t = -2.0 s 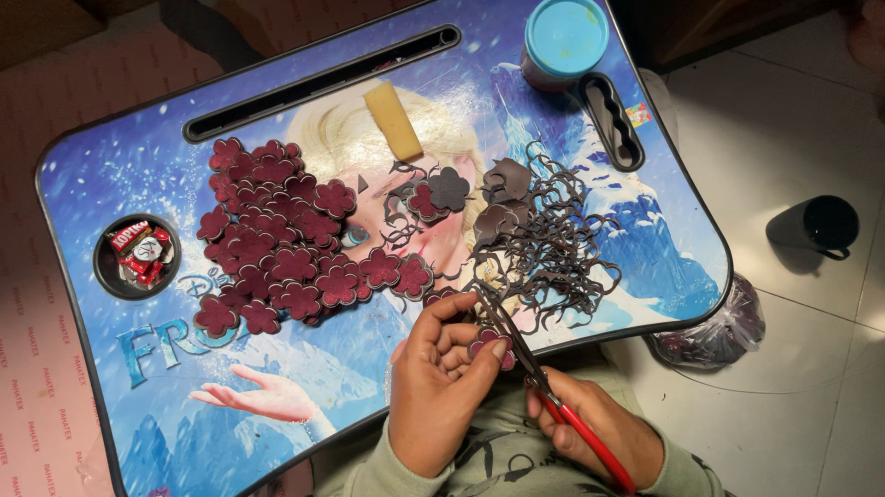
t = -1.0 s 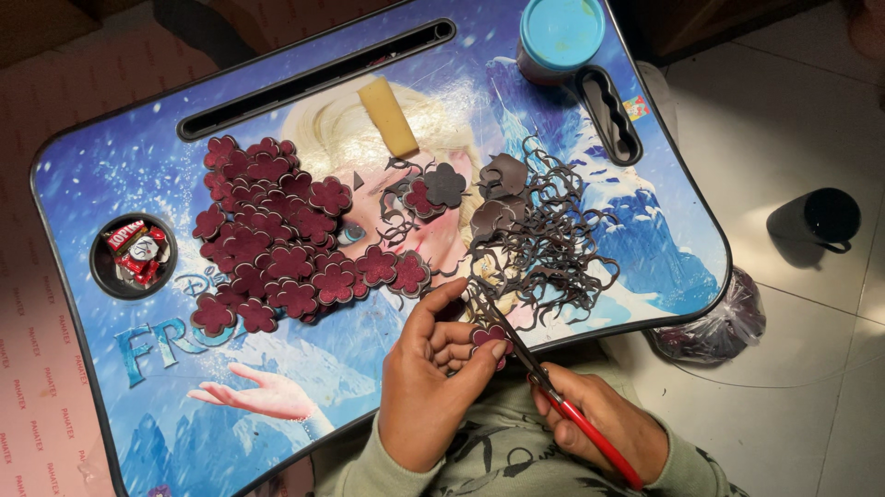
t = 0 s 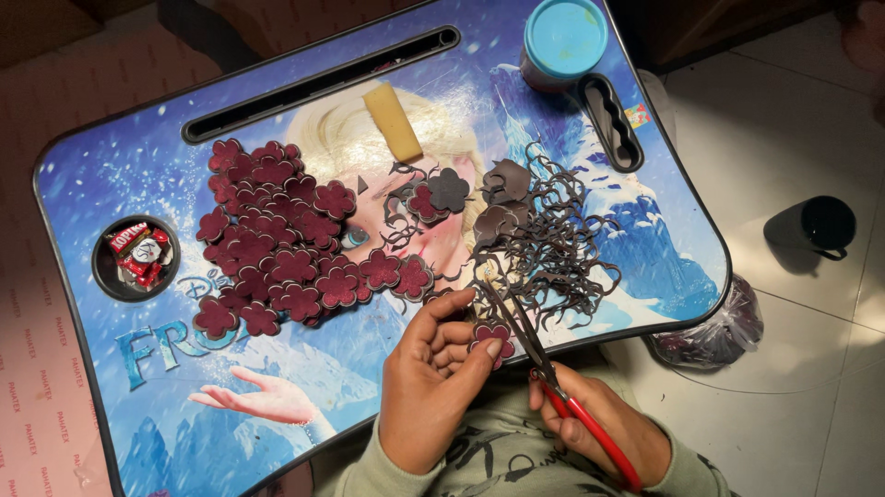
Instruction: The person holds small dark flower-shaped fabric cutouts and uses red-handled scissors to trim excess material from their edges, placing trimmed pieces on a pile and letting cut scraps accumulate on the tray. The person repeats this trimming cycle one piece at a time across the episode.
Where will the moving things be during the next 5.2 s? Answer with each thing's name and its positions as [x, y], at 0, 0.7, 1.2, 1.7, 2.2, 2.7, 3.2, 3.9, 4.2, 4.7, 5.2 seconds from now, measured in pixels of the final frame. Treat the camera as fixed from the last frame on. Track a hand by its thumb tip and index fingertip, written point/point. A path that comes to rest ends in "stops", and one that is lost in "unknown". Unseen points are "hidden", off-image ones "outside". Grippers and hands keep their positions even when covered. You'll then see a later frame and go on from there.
left hand: [492, 347]/[474, 297] [506, 355]/[491, 311] [507, 354]/[493, 310] [502, 350]/[488, 309] [493, 349]/[479, 307] [490, 342]/[472, 298] [501, 349]/[478, 299] [491, 348]/[459, 290] [493, 350]/[451, 286] [498, 353]/[462, 287] [495, 352]/[458, 285]
right hand: [562, 422]/[537, 404] [556, 421]/[528, 399] [557, 420]/[537, 403] [565, 421]/[542, 413] [567, 423]/[556, 422] [558, 436]/[546, 420] [560, 428]/[533, 411] [561, 443]/[554, 427] [562, 433]/[552, 425] [561, 434]/[536, 413] [555, 436]/[549, 422]

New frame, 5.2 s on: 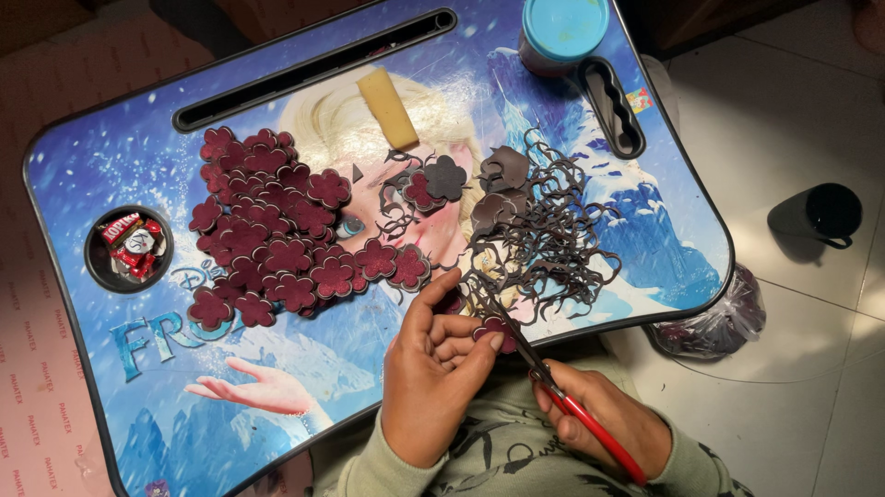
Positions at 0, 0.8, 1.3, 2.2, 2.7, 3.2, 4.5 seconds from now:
maroon flower-shaped fabric cutout: [495, 335] [493, 335] [514, 341] [508, 341] [516, 346] stops
left hand: [494, 342]/[457, 276] [490, 341]/[462, 281] [515, 349]/[496, 299] [504, 341]/[501, 318] [517, 349]/[508, 323] stops
right hand: [554, 426]/[549, 412] [556, 427]/[554, 414] [564, 415]/[520, 393] [571, 425]/[523, 394] [564, 414]/[515, 382] [568, 420]/[510, 371] [564, 419]/[528, 397]

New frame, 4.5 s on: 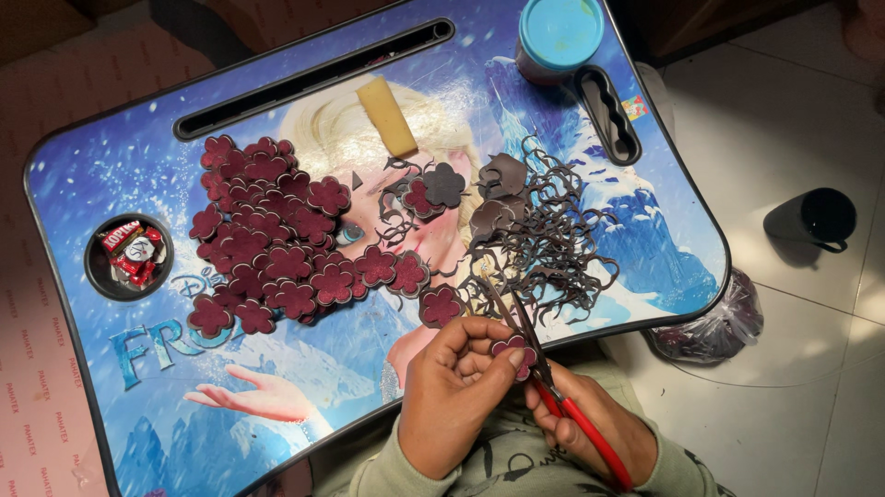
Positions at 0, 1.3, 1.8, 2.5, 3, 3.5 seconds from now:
maroon flower-shaped fabric cutout: [513, 358] [499, 350] [499, 351] [494, 347] [491, 343] [501, 346]
left hand: [514, 359]/[506, 334] [504, 353]/[484, 308] [504, 354]/[482, 305] [495, 348]/[475, 302] [491, 345]/[470, 301] [496, 347]/[478, 304]
right hand: [564, 424]/[528, 402] [556, 428]/[526, 403] [566, 429]/[530, 402] [566, 431]/[547, 418] [564, 436]/[559, 421] [566, 425]/[535, 403]

